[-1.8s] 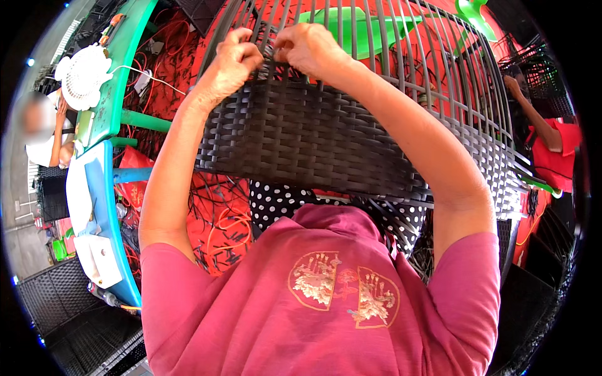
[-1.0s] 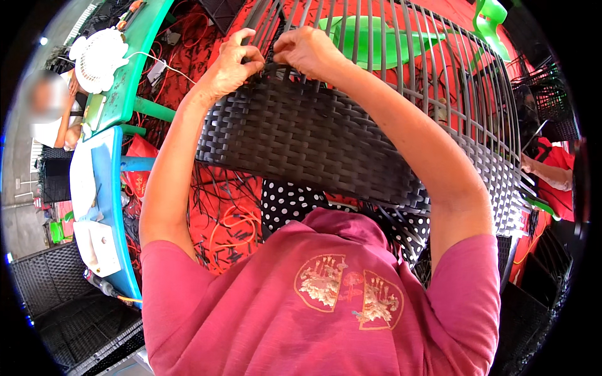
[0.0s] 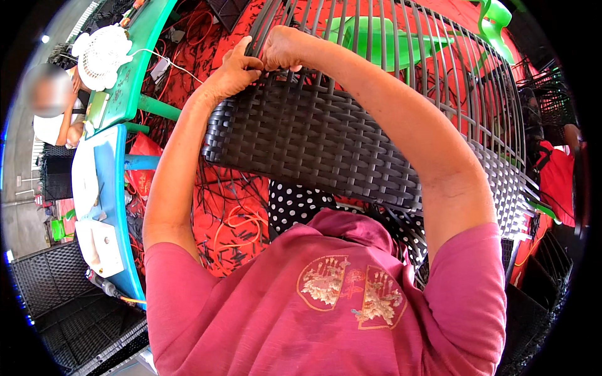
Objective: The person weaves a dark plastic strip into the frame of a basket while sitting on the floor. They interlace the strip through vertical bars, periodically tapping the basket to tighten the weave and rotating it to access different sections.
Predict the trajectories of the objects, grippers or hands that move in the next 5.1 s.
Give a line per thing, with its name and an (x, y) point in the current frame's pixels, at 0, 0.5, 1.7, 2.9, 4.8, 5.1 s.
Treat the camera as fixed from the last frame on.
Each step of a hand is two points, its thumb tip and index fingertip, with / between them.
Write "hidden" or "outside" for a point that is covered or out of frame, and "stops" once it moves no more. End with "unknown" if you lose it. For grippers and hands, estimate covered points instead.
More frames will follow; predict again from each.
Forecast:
dark woven basket frame: (362, 103) (356, 98) (352, 94) (354, 94) (415, 125) (425, 122)
dark plastic weaving strip: (263, 69) (245, 47) (242, 61) (229, 81) (213, 83) (184, 92)
left hand: (257, 72)/(260, 67) (235, 40)/(238, 42) (236, 63)/(239, 58) (226, 83)/(228, 90) (212, 77)/(209, 82) (158, 104)/(157, 107)
right hand: (272, 68)/(273, 69) (247, 47)/(246, 47) (248, 60)/(245, 63) (283, 144)/(283, 100) (271, 142)/(273, 104) (266, 142)/(267, 104)

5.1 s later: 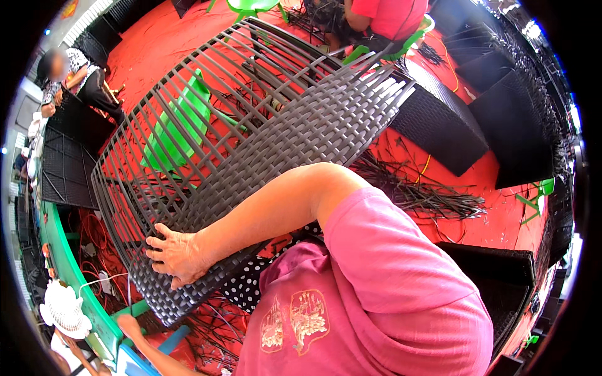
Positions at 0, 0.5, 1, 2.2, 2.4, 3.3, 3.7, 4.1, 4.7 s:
dark woven basket frame: (240, 150) (244, 149) (237, 152) (237, 151) (235, 145) (272, 122) (269, 123) (267, 124) (259, 127)
dark plastic weaving strip: (129, 293) (179, 204) (316, 60) (345, 64) (345, 64) (337, 58) (332, 61) (332, 59) (346, 56)
left hand: (125, 315)/(127, 317) (124, 308)/(116, 306) (113, 285)/(103, 281) (125, 265)/(111, 260) (134, 247)/(117, 241) (160, 198)/(145, 183) (201, 178)/(183, 162) (201, 180)/(181, 164) (199, 172)/(183, 155)
right hand: (177, 288)/(156, 268) (173, 266)/(156, 246) (322, 53)/(321, 51) (361, 34)/(359, 33) (328, 48)/(331, 51) (346, 71)/(343, 69) (342, 70)/(341, 69) (343, 64)/(348, 66) (366, 51)/(374, 53)

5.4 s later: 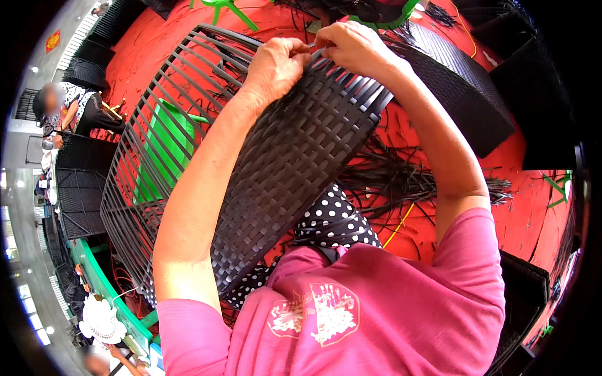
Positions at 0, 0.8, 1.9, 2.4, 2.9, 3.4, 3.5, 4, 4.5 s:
dark plastic weaving strip: (312, 50) (314, 45) (301, 65) (301, 66) (295, 68) (294, 64) (296, 64) (301, 50) (303, 46)
left hand: (308, 55)/(307, 52) (316, 59)/(307, 55) (294, 73)/(292, 81) (295, 73)/(292, 77) (287, 77)/(284, 80) (289, 74)/(287, 75) (291, 74)/(289, 75) (298, 64)/(296, 65) (302, 83)/(292, 63)
right hand: (325, 49)/(323, 41) (318, 37)/(312, 33) (319, 65)/(318, 60) (318, 68)/(317, 64) (307, 67)/(314, 65) (308, 67)/(312, 61) (307, 65)/(309, 60) (309, 62)/(300, 60) (326, 45)/(323, 45)

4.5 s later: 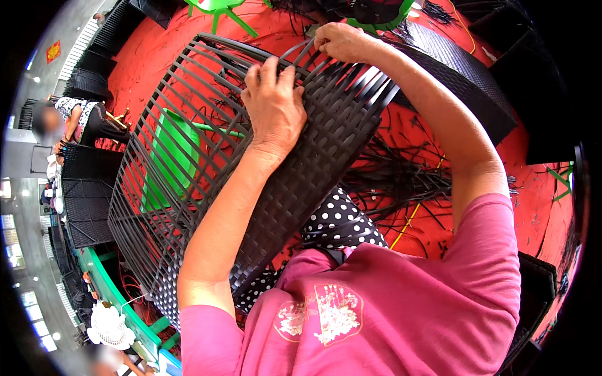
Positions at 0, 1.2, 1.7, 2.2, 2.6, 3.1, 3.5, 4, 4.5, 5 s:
dark plastic weaving strip: (301, 51) (297, 44) (301, 44) (306, 38) (303, 41) (302, 44) (302, 46) (303, 49) (282, 72) (286, 73)
left hand: (301, 89)/(291, 69) (330, 104)/(291, 61) unknown
right hand: (324, 49)/(321, 50) (339, 50)/(316, 56) (314, 35)/(296, 50) (324, 40)/(310, 52) (331, 36)/(314, 51) (314, 45)/(299, 51) (312, 45)/(306, 41) (314, 54)/(309, 37) (304, 55)/(303, 41) (316, 40)/(302, 48)

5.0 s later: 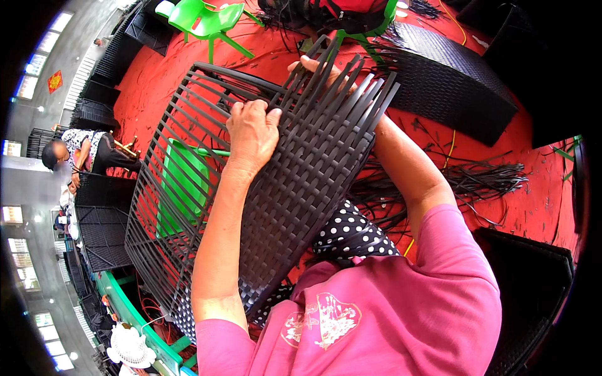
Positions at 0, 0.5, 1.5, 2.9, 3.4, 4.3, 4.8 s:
dark woven basket frame: (246, 179) (249, 198) (240, 199) (231, 206) (229, 215) (213, 219) (230, 206)
dark plastic weaving strip: (280, 97) (212, 209) (203, 237) hidden hidden hidden hidden
left hand: (275, 111)/(264, 108) (129, 284)/(129, 281) (164, 313)/(160, 311) (199, 290)/(177, 279) (190, 332)/(179, 329) (151, 288)/(147, 283) (160, 205)/(152, 204)
right hand: (304, 61)/(292, 70) (423, 71)/(417, 63) (289, 85)/(289, 71) (275, 145)/(267, 118) (415, 145)/(411, 137) (356, 37)/(338, 27) (181, 144)/(180, 143)

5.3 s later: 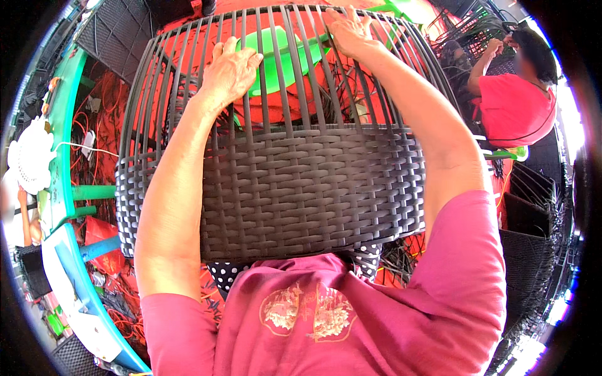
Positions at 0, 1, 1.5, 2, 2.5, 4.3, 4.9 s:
dark woven basket frame: (287, 136) (326, 149) (314, 126) stops
left hand: (259, 58)/(250, 50) (257, 58)/(253, 48) (376, 235)/(370, 186) (377, 292)/(386, 282) (348, 277)/(350, 270) outside/(523, 259) outside/(507, 295)
right hand: (335, 37)/(336, 32) (497, 179)/(493, 159) (408, 266)/(406, 260) (350, 258)/(353, 244) (349, 279)/(350, 271) (397, 318)/(393, 308) unknown

